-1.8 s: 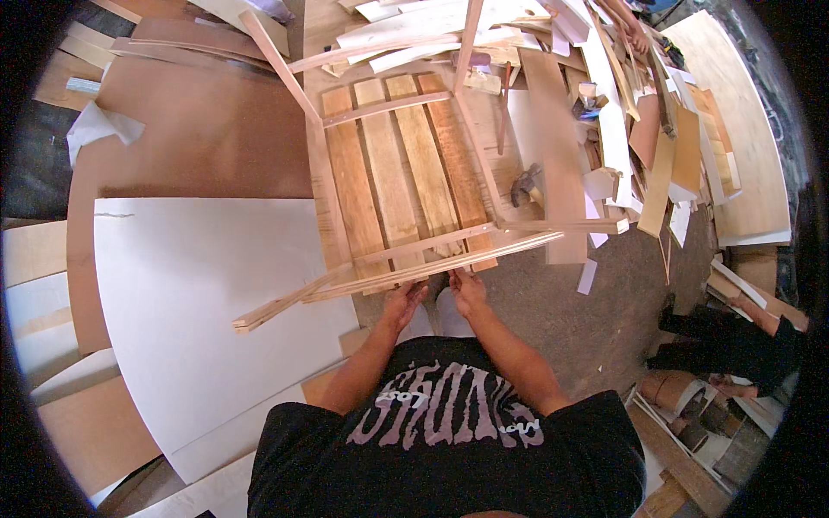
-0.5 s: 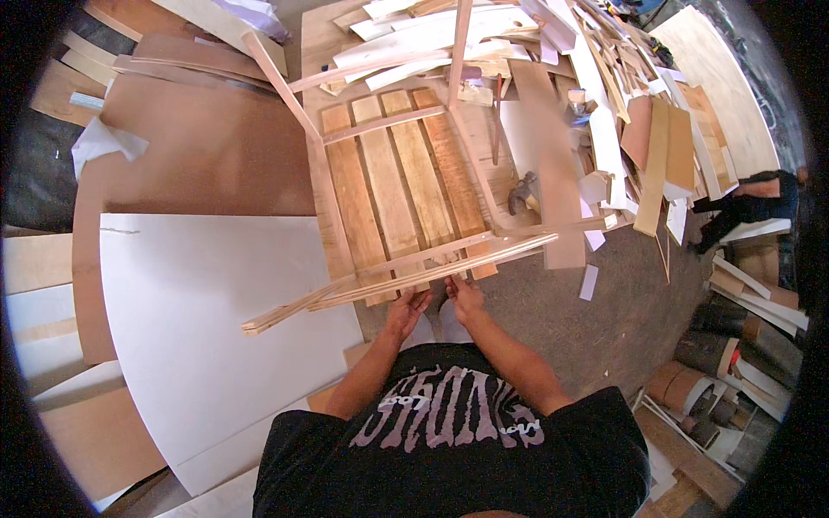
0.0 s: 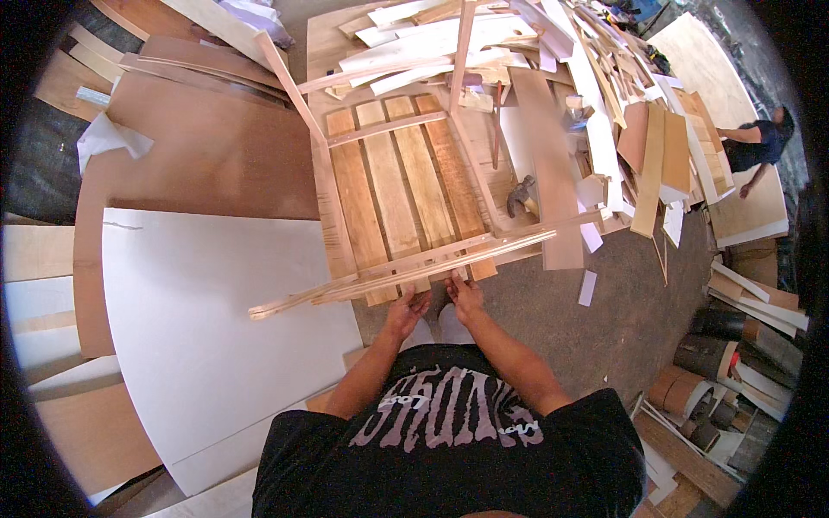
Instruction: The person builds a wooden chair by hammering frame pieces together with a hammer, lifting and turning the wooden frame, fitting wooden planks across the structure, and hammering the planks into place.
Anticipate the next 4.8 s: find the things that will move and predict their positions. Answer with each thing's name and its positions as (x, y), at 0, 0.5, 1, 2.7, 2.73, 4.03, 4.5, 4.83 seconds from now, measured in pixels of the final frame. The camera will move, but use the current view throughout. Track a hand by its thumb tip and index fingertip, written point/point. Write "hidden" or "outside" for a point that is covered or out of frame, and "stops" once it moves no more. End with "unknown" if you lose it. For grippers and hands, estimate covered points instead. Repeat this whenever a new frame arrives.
claw hammer with wooden handle: (523, 198) (523, 198) (523, 198) (521, 191) (522, 190) (570, 195) (571, 281) (536, 324)
left hand: (411, 286)/(422, 286) (442, 302)/(442, 305) (475, 285)/(474, 282) (509, 212)/(501, 201) (511, 211)/(502, 200) (535, 273)/(532, 275) (467, 300)/(464, 293) (415, 311)/(407, 301)
right hand: (453, 272)/(453, 276) (463, 296)/(467, 300) (501, 278)/(499, 280) (519, 204)/(517, 185) (519, 203)/(517, 184) (558, 210)/(553, 200) (556, 274)/(553, 267) (532, 322)/(529, 316)

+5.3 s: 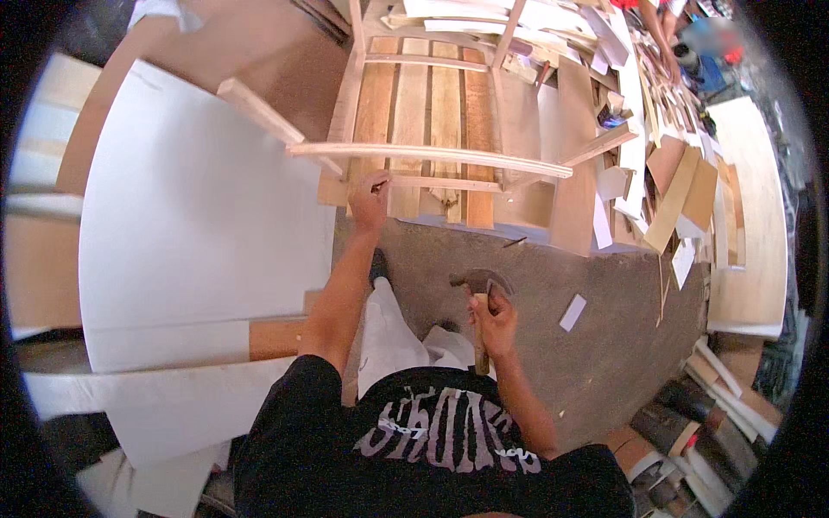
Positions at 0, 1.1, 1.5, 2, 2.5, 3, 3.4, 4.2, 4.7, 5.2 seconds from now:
claw hammer with wooden handle: (482, 293) (442, 207) (427, 188) (422, 188) (426, 182) (419, 186) (427, 188) (430, 185) (424, 195) (437, 198)
left hand: (391, 180)/(389, 172) (400, 188)/(396, 183) (403, 187)/(401, 178) (406, 191)/(404, 182) (403, 186)/(401, 177) (406, 188)/(401, 179) (406, 189)/(402, 183) (393, 191)/(396, 184) (394, 194)/(387, 187) (407, 191)/(402, 188)
right hand: (475, 299)/(476, 295) (431, 213)/(442, 209) (417, 203)/(428, 195) (420, 202)/(424, 190) (425, 201)/(429, 185) (420, 200)/(425, 181) (420, 204)/(428, 185) (422, 198)/(429, 184) (416, 218)/(419, 199) (426, 212)/(429, 200)

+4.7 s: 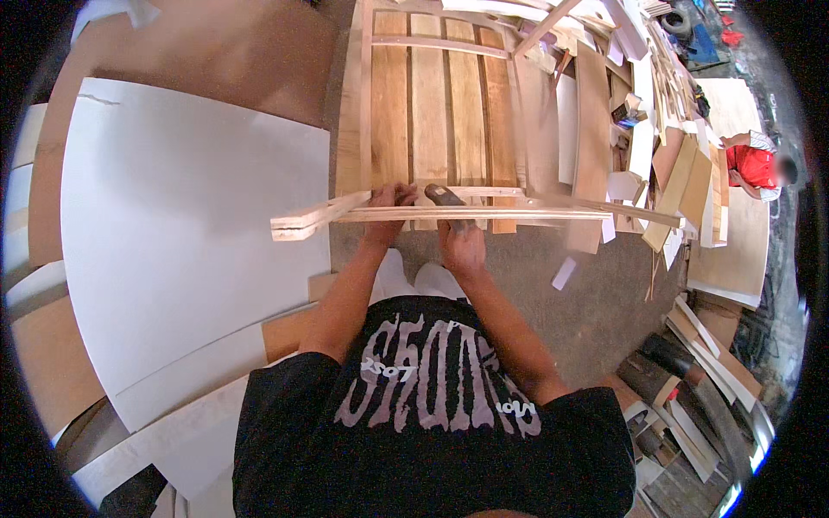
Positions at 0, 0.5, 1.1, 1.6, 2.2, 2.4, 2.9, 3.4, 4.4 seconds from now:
claw hammer with wooden handle: (448, 203) (464, 209) (460, 200) (460, 198) (465, 213) (470, 209) (452, 195) stops
left hand: (412, 196)/(404, 189) (428, 196)/(423, 192) (414, 198)/(419, 187) (412, 198)/(418, 185) (425, 196)/(418, 189) stops
right hand: (441, 226)/(444, 207) (454, 224)/(456, 211) (451, 221)/(453, 213) (449, 210)/(452, 196) (454, 223)/(457, 215) (458, 226)/(460, 216) (444, 213)/(445, 197) (439, 202)/(447, 186) (443, 204)/(445, 192)

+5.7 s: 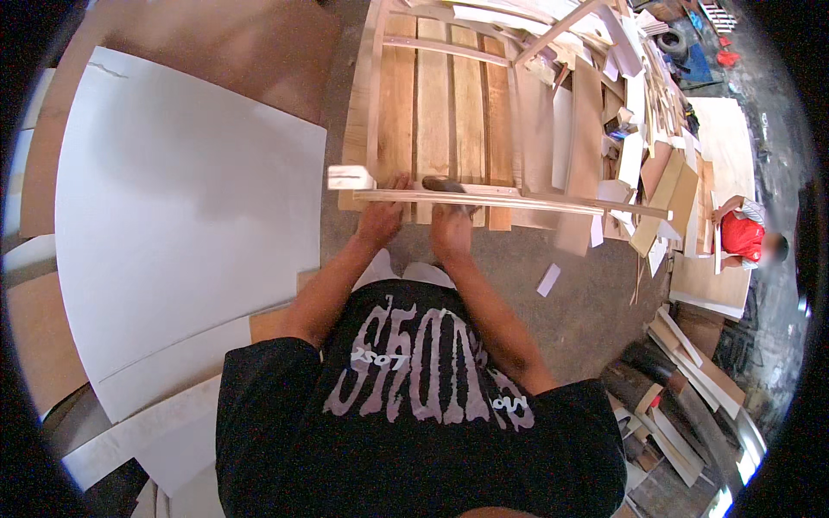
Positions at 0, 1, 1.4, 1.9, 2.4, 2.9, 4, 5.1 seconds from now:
claw hammer with wooden handle: (448, 190) (454, 203) (468, 208) (449, 187) (457, 192) (453, 190) (445, 194) (461, 193)
left hand: (401, 204)/(410, 180) (400, 203)/(401, 181) (404, 201)/(407, 174) (404, 200)/(408, 176) (404, 198)/(408, 175) (406, 199)/(410, 175) (406, 199)/(411, 176) (425, 214)/(409, 173)
right hand: (435, 210)/(441, 207) (443, 210)/(446, 202) (451, 206)/(450, 192) (437, 199)/(443, 197) (446, 198)/(452, 186) (443, 197)/(446, 188) (439, 198)/(443, 188) (447, 194)/(451, 187)

